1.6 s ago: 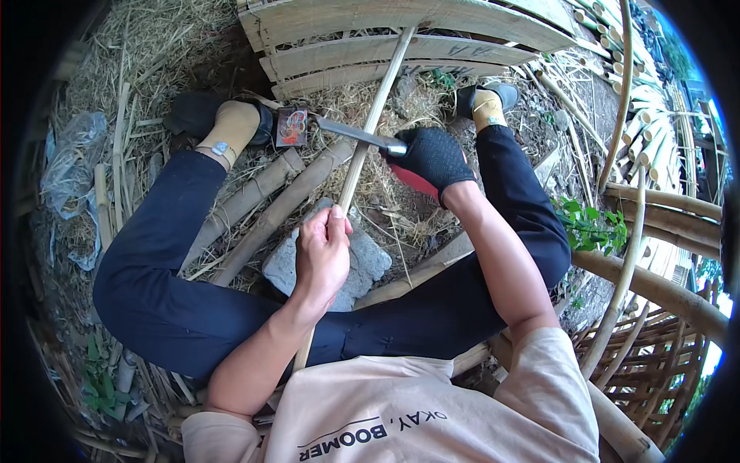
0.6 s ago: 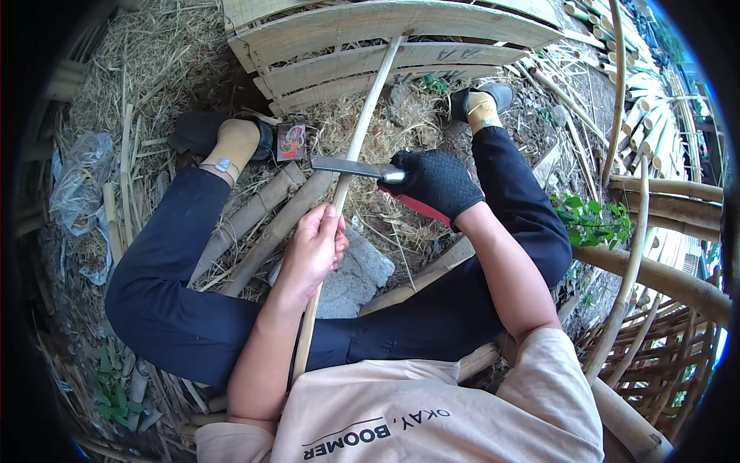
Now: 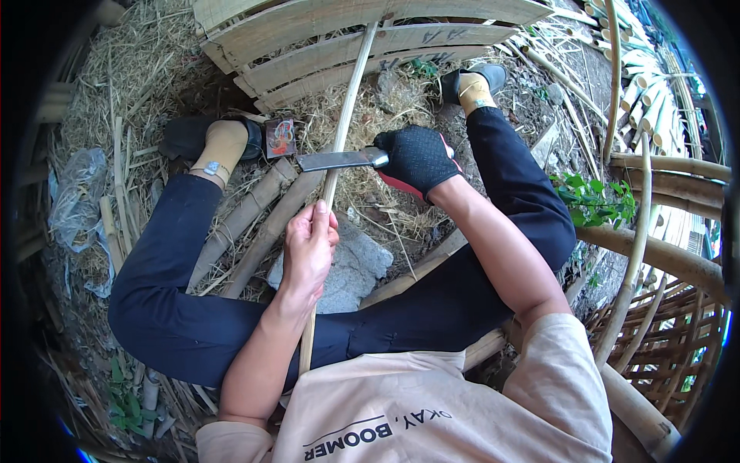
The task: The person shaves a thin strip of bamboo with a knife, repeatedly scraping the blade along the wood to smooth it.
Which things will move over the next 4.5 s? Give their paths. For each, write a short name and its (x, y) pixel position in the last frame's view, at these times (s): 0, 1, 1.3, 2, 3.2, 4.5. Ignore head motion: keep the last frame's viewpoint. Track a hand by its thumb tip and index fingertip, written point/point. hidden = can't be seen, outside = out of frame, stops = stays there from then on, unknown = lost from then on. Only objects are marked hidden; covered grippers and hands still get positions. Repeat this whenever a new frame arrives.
broad-bladed knife: (354, 159) (353, 161) (351, 161) (370, 131) (363, 136) (397, 98)
right hand: (381, 164)/(383, 157) (376, 165)/(381, 156) (376, 162)/(379, 157) (391, 138)/(398, 131) (383, 143)/(387, 135) (405, 116)/(411, 112)

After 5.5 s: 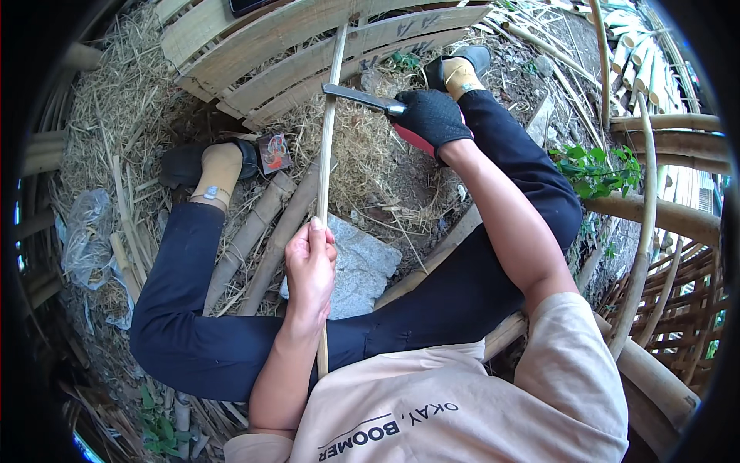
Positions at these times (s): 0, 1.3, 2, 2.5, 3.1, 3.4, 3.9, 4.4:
broad-bladed knife: (373, 101) (352, 156) (385, 90) (351, 160) (385, 97) (353, 153) (385, 95) (346, 160)
left hand: (315, 218)/(331, 241) (324, 218)/(341, 239) (323, 225)/(338, 246) (324, 218)/(340, 239) (326, 220)/(342, 240) (317, 214)/(332, 233) (329, 222)/(346, 245) (314, 211)/(330, 231)
right hand: (394, 119)/(398, 111) (368, 170)/(376, 161) (399, 112)/(405, 109) (374, 168)/(376, 159) (402, 116)/(407, 109) (373, 157)/(378, 146) (397, 116)/(404, 111) (363, 167)/(366, 155)

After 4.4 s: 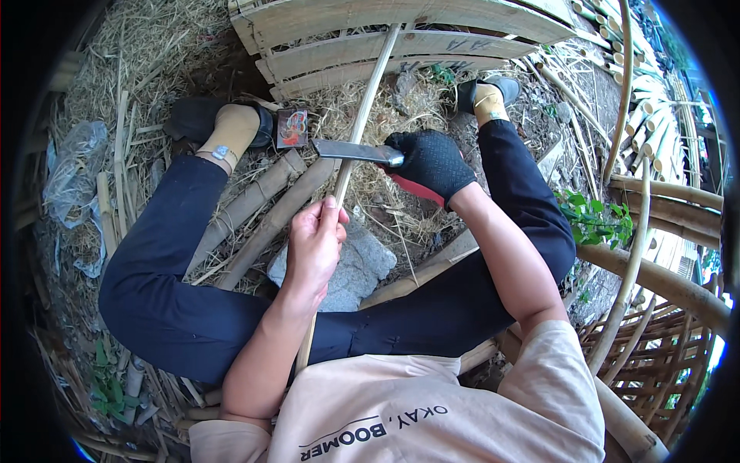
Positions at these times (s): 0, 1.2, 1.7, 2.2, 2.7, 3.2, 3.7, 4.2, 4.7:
broad-bladed knife: (370, 153) (369, 160) (366, 155) (403, 118) (365, 161) (404, 107) (375, 160) (370, 153) (388, 134)
left hand: (330, 196)/(342, 219) (335, 204)/(346, 232) (331, 204)/(344, 230) (336, 208)/(348, 234) (330, 206)/(341, 231) (335, 212)/(346, 236) (335, 206)/(345, 229) (331, 206)/(342, 230) (342, 207)/(354, 232)
right hand: (386, 164)/(391, 153) (393, 167)/(397, 162) (394, 161)/(394, 154) (410, 136)/(421, 133) (394, 166)/(395, 159) (421, 127)/(426, 123) (393, 172)/(397, 165) (398, 157)/(400, 152) (397, 151)/(405, 144)

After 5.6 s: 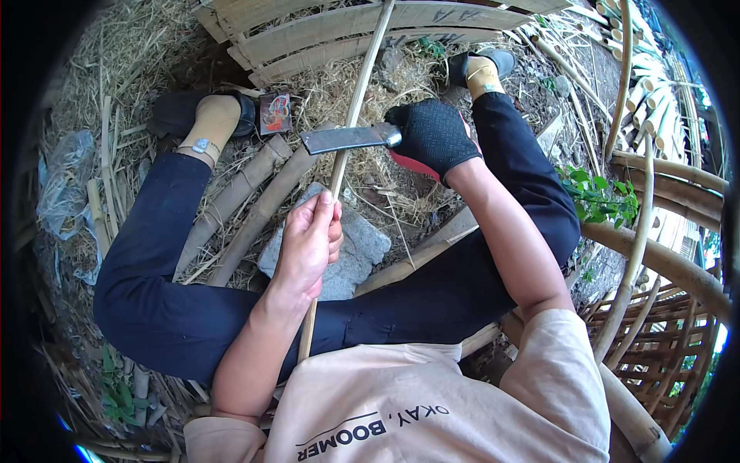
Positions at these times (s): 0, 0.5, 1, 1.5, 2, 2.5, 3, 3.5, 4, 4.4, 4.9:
broad-bladed knife: (364, 137) (373, 128) (373, 138) (368, 131) (410, 81) (357, 140) (395, 85) (372, 121) (379, 99) (417, 66) (368, 129)
right hand: (393, 138)/(395, 134) (400, 126)/(401, 119) (397, 145)/(398, 134) (397, 138)/(399, 132) (418, 105)/(427, 100) (385, 147)/(386, 141) (414, 103)/(419, 100) (386, 134)/(392, 125) (401, 113)/(406, 109) (422, 89)/(432, 87) (383, 139)/(389, 135)

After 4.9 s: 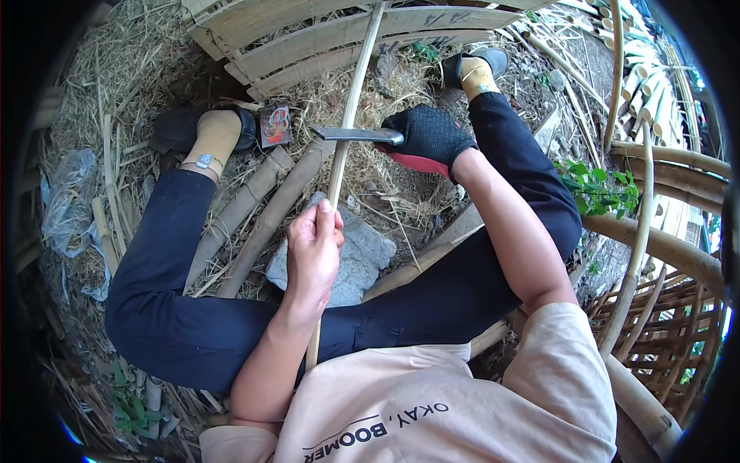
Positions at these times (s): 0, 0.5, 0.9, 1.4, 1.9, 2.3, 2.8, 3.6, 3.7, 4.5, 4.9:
broad-bladed knife: (370, 135) (386, 87) (371, 122) (358, 148) (405, 76) (383, 119) (452, 100) (363, 151) (366, 151) (351, 150) (366, 121)
left hand: (326, 199)/(340, 225) (331, 207)/(343, 234) (332, 200)/(345, 225) (332, 200)/(345, 225) (331, 196)/(345, 220) (335, 193)/(348, 216) (334, 187)/(347, 207) (322, 188)/(335, 210) (323, 189)/(337, 212) (311, 192)/(325, 215) (320, 198)/(335, 223)
right hand: (385, 145)/(391, 140) (404, 110)/(410, 109) (382, 139)/(392, 130) (382, 153)/(385, 144) (407, 102)/(423, 102) (401, 147)/(408, 132) (466, 138)/(481, 122) (381, 163)/(395, 154) (390, 160)/(397, 153) (387, 142)/(384, 135) (391, 135)/(396, 123)

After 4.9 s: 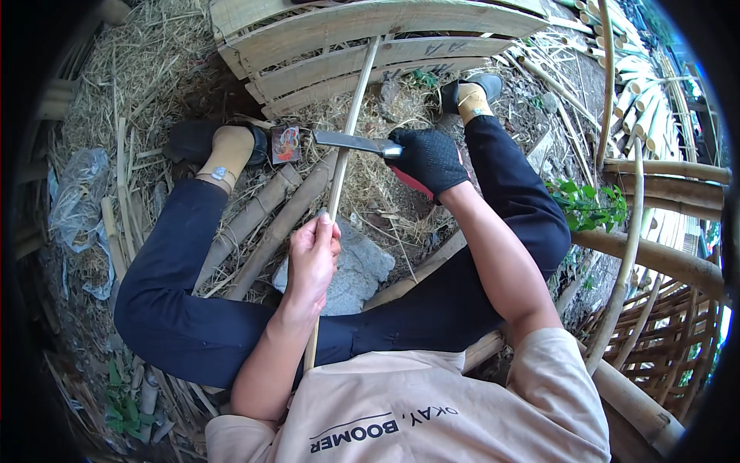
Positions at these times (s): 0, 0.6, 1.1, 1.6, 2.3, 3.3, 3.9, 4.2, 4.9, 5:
broad-bladed knife: (368, 145) (354, 180) (364, 158) (363, 157) (358, 157) (353, 161) (352, 157) (351, 158) (363, 151) (356, 152)
left hand: (325, 213)/(338, 236) (326, 221)/(332, 237) (325, 221)/(333, 238) (325, 218)/(327, 229) (330, 207)/(334, 230) (329, 222)/(327, 231) (326, 220)/(324, 230) (322, 220)/(320, 227) (331, 218)/(327, 222) (325, 217)/(322, 222)
right hand: (390, 158)/(395, 147) (378, 177)/(377, 169) (392, 156)/(394, 151) (385, 165)/(388, 153) (378, 169)/(382, 153) (382, 168)/(380, 163) (386, 158)/(380, 152) (386, 160)/(383, 158) (389, 155)/(390, 153) (389, 153)/(389, 151)

